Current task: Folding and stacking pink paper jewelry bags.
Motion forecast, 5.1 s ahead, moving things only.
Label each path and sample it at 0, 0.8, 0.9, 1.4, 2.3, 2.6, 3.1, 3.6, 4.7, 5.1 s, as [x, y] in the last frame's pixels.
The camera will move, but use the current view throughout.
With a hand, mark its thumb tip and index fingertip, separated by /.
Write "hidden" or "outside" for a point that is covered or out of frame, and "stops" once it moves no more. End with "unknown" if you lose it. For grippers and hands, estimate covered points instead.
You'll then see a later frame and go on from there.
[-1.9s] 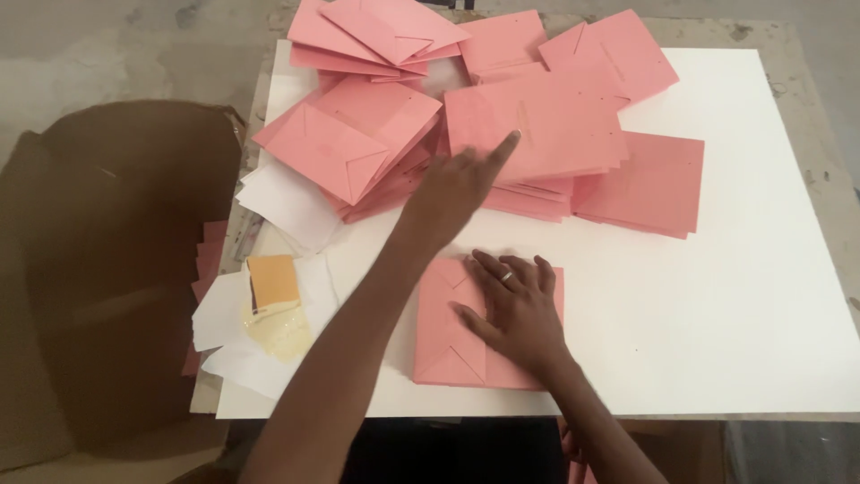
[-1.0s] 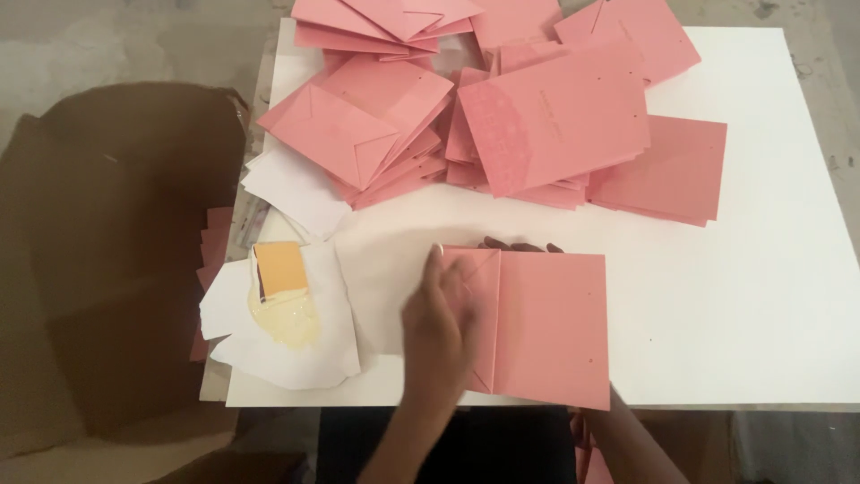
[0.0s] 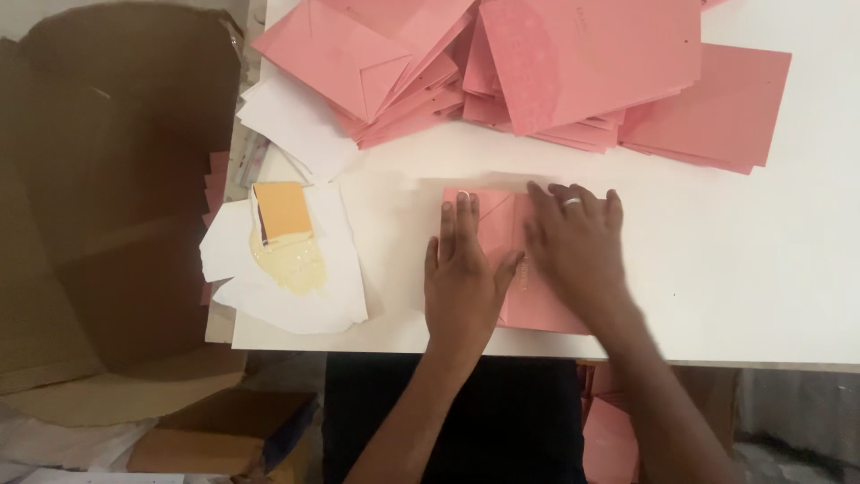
pink paper jewelry bag: [591, 54] [591, 54] [591, 54] [591, 54] [544, 287] [536, 269] [524, 267] stops
left hand: [518, 258]/[464, 200] [461, 286]/[467, 222] [461, 283]/[463, 221] [544, 151]/[569, 67] [465, 219]/[434, 170] [461, 209]/[440, 159] [474, 213]/[460, 155] [465, 248]/[433, 197] [463, 276]/[472, 226] [470, 284]/[444, 218]
right hand: [535, 224]/[537, 188] [512, 235]/[504, 193] [512, 235]/[503, 193] [513, 239]/[511, 204] [524, 245]/[520, 188] [569, 221]/[577, 174] [540, 230]/[537, 190] [506, 237]/[500, 187] stops

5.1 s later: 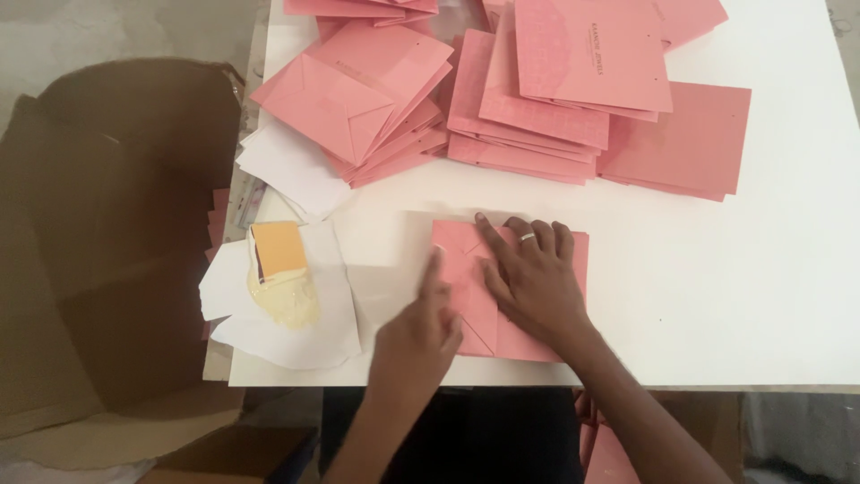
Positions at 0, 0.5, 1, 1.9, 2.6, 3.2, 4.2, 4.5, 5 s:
pink paper jewelry bag: [352, 91] [352, 91] [352, 91] [382, 101] [524, 287] [513, 294] stops
left hand: [459, 313]/[431, 250] [468, 269]/[474, 216] [386, 149]/[352, 66] [380, 183]/[377, 120] [458, 353]/[472, 311] [452, 353]/[447, 293] [462, 312]/[464, 268] [455, 301]/[448, 270] [463, 280]/[456, 221]
right hand: [486, 264]/[484, 216] [483, 264]/[489, 218] [483, 264]/[487, 215] [482, 263]/[488, 214] [557, 242]/[540, 197] [570, 240]/[549, 223] [491, 269]/[495, 218] stops

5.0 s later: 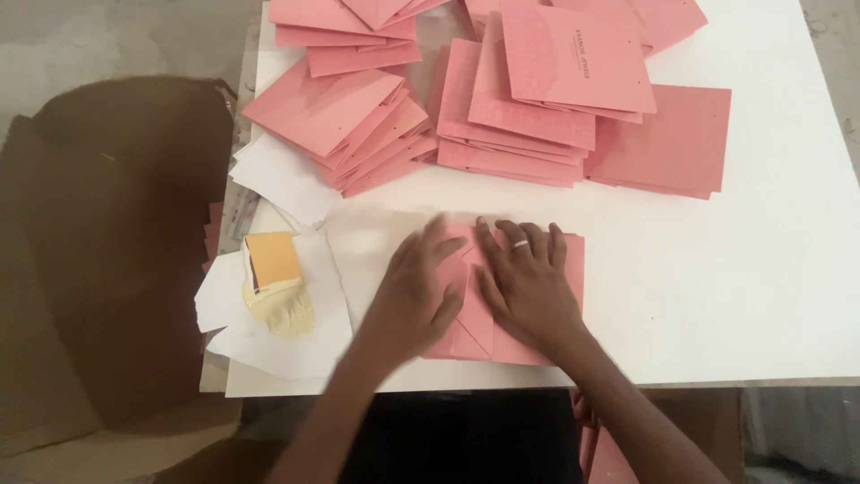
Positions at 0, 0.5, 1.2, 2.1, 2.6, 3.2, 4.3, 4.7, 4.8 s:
left hand: [453, 285]/[443, 226] [448, 272]/[476, 212] [441, 274]/[467, 208] [452, 286]/[483, 224] [419, 415]/[459, 373] [405, 293]/[356, 257] [305, 343]/[284, 328] [412, 270]/[425, 229] [412, 266]/[429, 229]
right hand: [478, 273]/[482, 223] [479, 270]/[485, 224] [479, 269]/[482, 222] [479, 272]/[486, 233] [473, 271]/[485, 222] [472, 275]/[483, 222] [471, 276]/[464, 232] stops

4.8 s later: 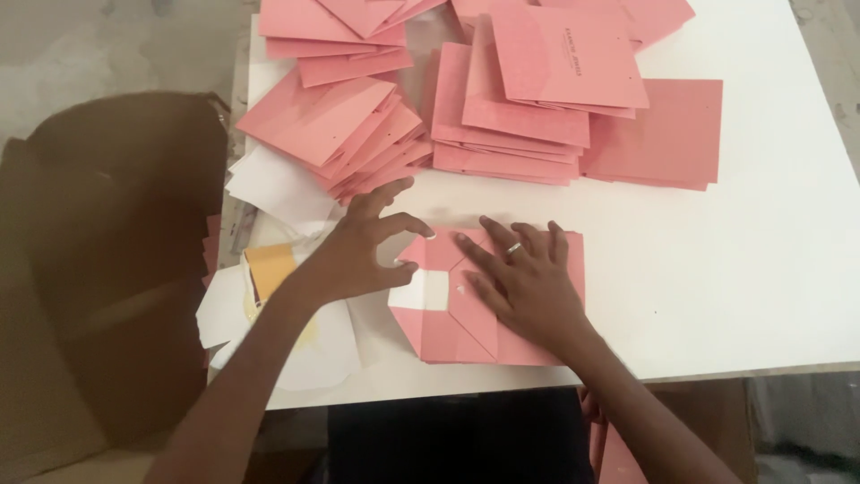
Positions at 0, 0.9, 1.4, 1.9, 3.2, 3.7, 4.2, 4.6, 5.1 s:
left hand: [410, 273]/[425, 235] [382, 273]/[390, 264] [391, 253]/[397, 256] [361, 289]/[386, 274] [370, 344]/[389, 309] [389, 346]/[393, 321] [385, 344]/[389, 322] [426, 297]/[366, 253] [450, 302]/[410, 251]

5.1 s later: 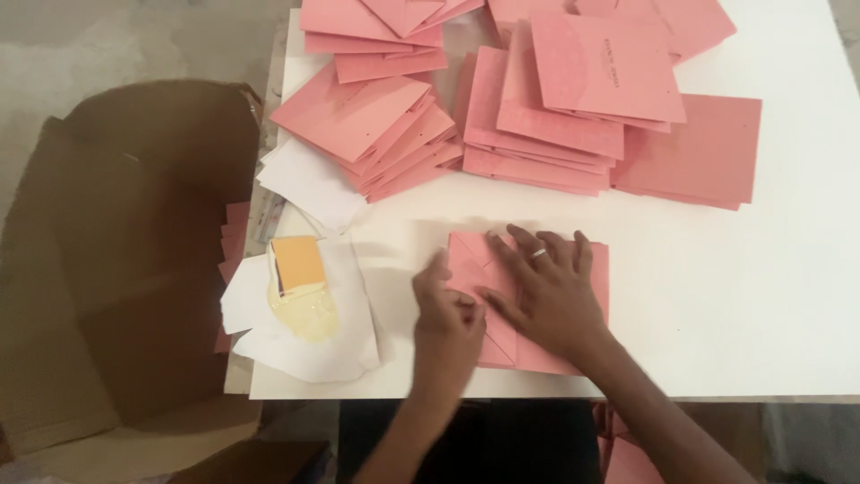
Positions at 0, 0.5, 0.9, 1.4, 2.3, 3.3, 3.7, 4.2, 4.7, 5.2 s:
pink paper jewelry bag: [606, 66] [606, 66] [603, 69] [602, 90] [542, 306] [530, 306] stops
left hand: [473, 302]/[438, 249] [438, 156]/[416, 85] [543, 143]/[591, 70] [538, 153]/[568, 117] [480, 243]/[457, 198] [480, 256]/[458, 203] [483, 321]/[450, 251] [474, 317]/[475, 250] [470, 316]/[465, 249] [376, 155]/[344, 86]
right hand: [483, 296]/[496, 235] [485, 293]/[497, 234] [484, 292]/[497, 233] [483, 292]/[494, 233] [555, 244]/[562, 201] [514, 272]/[516, 227] stops

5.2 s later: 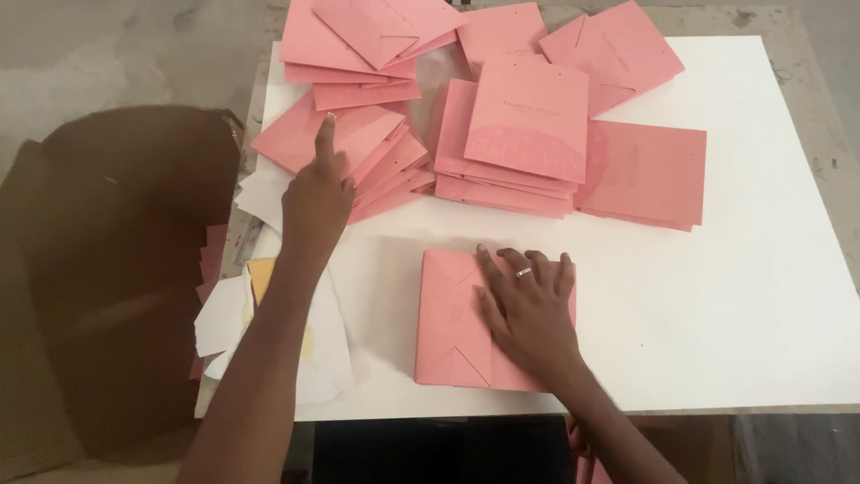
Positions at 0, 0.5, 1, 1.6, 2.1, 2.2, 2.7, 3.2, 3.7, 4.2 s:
pink paper jewelry bag: [331, 136] [405, 236] [367, 429] [424, 432] [510, 331] [513, 327] [498, 325] stops
left hand: [352, 182]/[321, 118] [360, 219]/[333, 136] [532, 210]/[517, 186] [389, 390]/[359, 357] [483, 216]/[468, 180] [477, 210]/[460, 176] [456, 234]/[446, 189] [436, 291]/[408, 237] [447, 353]/[433, 301] [451, 318]/[381, 272]
right hand: [480, 293]/[484, 248] [480, 297]/[481, 249] [477, 307]/[487, 264] [479, 296]/[484, 251] [534, 279]/[523, 239] [557, 265]/[547, 230] [544, 273]/[533, 248] [503, 287]/[496, 249] [481, 292]/[496, 247] [478, 297]/[497, 248]

